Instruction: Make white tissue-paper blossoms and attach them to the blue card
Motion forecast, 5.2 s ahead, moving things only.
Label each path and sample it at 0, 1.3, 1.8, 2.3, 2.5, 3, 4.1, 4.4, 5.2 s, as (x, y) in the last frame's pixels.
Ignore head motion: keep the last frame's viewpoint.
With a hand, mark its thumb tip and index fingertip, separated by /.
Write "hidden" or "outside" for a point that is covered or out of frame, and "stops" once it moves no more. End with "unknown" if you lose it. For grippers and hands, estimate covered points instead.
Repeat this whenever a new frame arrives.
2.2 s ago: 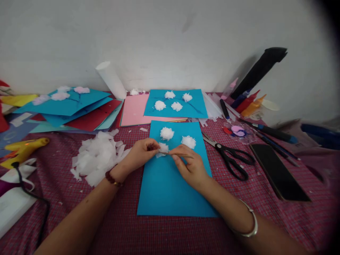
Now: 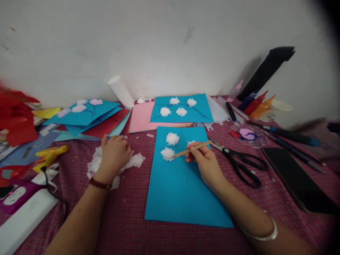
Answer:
flat wooden craft stick: (192, 149) (191, 152) (174, 164) (197, 151) (190, 152) (188, 154) (192, 149) (194, 149) (196, 151)
left hand: (128, 145)/(129, 150) (165, 158)/(165, 159) (162, 154)/(163, 155) (146, 146)/(146, 145) (123, 139)/(122, 142) (125, 153)/(122, 161) (163, 158)/(167, 161) (165, 158)/(166, 157) (164, 161)/(165, 163)
right hand: (190, 146)/(188, 148) (190, 150)/(187, 151) (176, 168)/(172, 169) (193, 149)/(190, 152) (187, 148)/(186, 152) (186, 150)/(184, 153) (189, 147)/(187, 148) (194, 146)/(190, 148) (193, 150)/(189, 151)

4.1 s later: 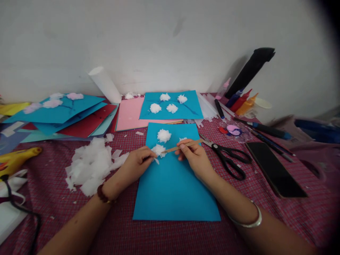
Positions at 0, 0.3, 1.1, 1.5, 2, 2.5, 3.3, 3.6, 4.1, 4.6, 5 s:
flat wooden craft stick: (182, 146) (184, 147) (187, 149) (182, 154) (177, 158) (167, 179) (183, 149) (180, 152) (181, 150) (180, 152) (182, 149)
small white tissue-paper piece: (156, 160) (159, 155) (154, 164) (159, 158) (160, 153) (159, 151) hidden hidden hidden hidden hidden
small white tissue-paper piece: hidden hidden hidden hidden hidden hidden hidden hidden (148, 156) (151, 154) (155, 160)
left hand: (153, 157)/(157, 160) (155, 157)/(156, 155) (154, 160)/(155, 162) (156, 155)/(157, 157) (156, 150)/(156, 153) (152, 150)/(155, 152) (121, 151)/(114, 161) (118, 147)/(116, 153) (152, 157)/(150, 158) (152, 155)/(150, 154) (154, 157)/(156, 160)
right hand: (180, 144)/(178, 145) (184, 143)/(180, 145) (183, 147)/(180, 148) (178, 153)/(173, 154) (172, 159)/(166, 159) (165, 176)/(164, 179) (180, 145)/(177, 149) (175, 151)/(173, 154) (177, 148)/(172, 150) (176, 150)/(172, 153) (178, 147)/(175, 149)

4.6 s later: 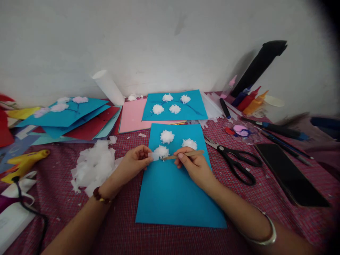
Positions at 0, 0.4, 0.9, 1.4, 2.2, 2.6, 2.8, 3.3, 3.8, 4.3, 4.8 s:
flat wooden craft stick: (183, 155) (185, 152) (183, 156) (186, 153) (186, 154) (183, 154) (185, 152) (186, 151) (186, 150) (182, 158) (171, 178)
small white tissue-paper piece: (154, 157) (158, 163) (157, 162) (156, 162) (157, 164) (157, 164) (157, 164) (162, 157) (163, 157) (163, 154) (163, 152)
left hand: (155, 158)/(153, 156) (157, 160)/(159, 163) (155, 160)/(156, 163) (155, 160)/(156, 162) (156, 161)/(157, 165) (155, 161)/(157, 164) (156, 162)/(157, 165) (160, 155)/(157, 156) (160, 156)/(158, 158) (160, 155)/(157, 158) (152, 152)/(156, 150)
right hand: (178, 153)/(175, 156) (181, 149)/(178, 152) (178, 154)/(174, 157) (182, 151)/(179, 153) (181, 151)/(178, 154) (179, 150)/(175, 154) (181, 149)/(176, 152) (181, 148)/(177, 151) (182, 147)/(178, 150) (177, 158)/(171, 158) (169, 177)/(165, 179)

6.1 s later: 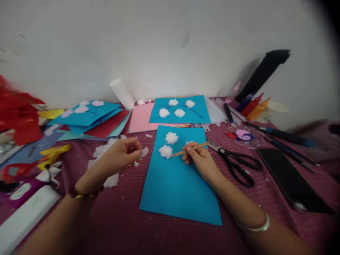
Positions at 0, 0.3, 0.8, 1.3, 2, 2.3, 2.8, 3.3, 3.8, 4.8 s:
flat wooden craft stick: (190, 149) (189, 153) (188, 150) (190, 153) (181, 162) (189, 152) (188, 153) (187, 153) (185, 153) (184, 156)
small white tissue-paper piece: (144, 152) (160, 150) (161, 158) (168, 154) (166, 152) hidden hidden hidden hidden hidden
small white tissue-paper piece: hidden hidden hidden hidden hidden hidden hidden hidden (152, 155) (167, 153)
left hand: (146, 152)/(141, 156) (162, 151)/(161, 150) (159, 157)/(163, 158) (164, 154)/(164, 151) (156, 147)/(154, 148) (127, 147)/(127, 150) (133, 156)/(130, 158) (134, 157)/(134, 157) (153, 157)/(152, 156) (163, 154)/(164, 153)
right hand: (187, 146)/(185, 151) (184, 149)/(184, 154) (184, 148)/(181, 148) (185, 151)/(182, 153) (180, 162)/(175, 163) (185, 148)/(183, 152) (183, 151)/(182, 154) (182, 151)/(181, 154) (181, 152)/(179, 154) (180, 155)/(175, 157)

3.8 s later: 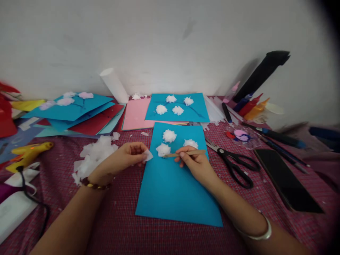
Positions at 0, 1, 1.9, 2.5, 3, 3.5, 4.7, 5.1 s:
small white tissue-paper piece: (148, 155) (164, 152) hidden hidden hidden hidden hidden hidden
small white tissue-paper piece: hidden hidden hidden (130, 154) (152, 158) (155, 166) (167, 172) (167, 171)
left hand: (149, 157)/(147, 157) (160, 154)/(161, 153) (125, 157)/(123, 159) (127, 151)/(126, 152) (154, 160)/(155, 153) (157, 166)/(154, 167) (164, 170)/(163, 172) (164, 169)/(163, 171)

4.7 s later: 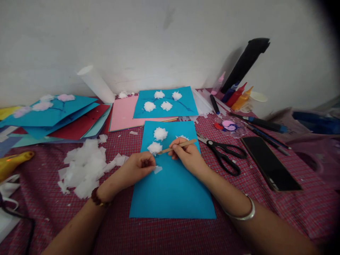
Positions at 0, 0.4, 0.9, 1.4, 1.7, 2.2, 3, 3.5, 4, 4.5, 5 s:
flat wooden craft stick: (178, 147) (177, 146) (180, 149) (164, 159) (160, 161) (181, 145) (178, 147) (174, 151) (175, 149) (180, 147) (173, 155)
small white tissue-paper piece: (158, 169) (158, 169) (156, 152) (155, 150) (154, 150) hidden hidden hidden hidden hidden hidden
small white tissue-paper piece: hidden hidden hidden hidden hidden hidden (113, 156) (120, 151) (144, 166) (154, 153) (156, 150)
left hand: (154, 168)/(153, 170) (154, 167)/(154, 169) (153, 153)/(152, 155) (152, 150)/(151, 150) (150, 151)/(150, 151) (120, 147)/(122, 148) (112, 154)/(108, 158) (119, 150)/(113, 153) (144, 162)/(145, 164) (150, 151)/(153, 153) (151, 150)/(153, 151)
right hand: (172, 145)/(171, 148) (171, 144)/(170, 147) (176, 146)/(174, 150) (165, 160)/(160, 164) (162, 167)/(161, 171) (177, 140)/(175, 146) (173, 142)/(173, 148) (169, 146)/(169, 151) (168, 147)/(167, 148) (174, 144)/(173, 147) (168, 155)/(164, 158)

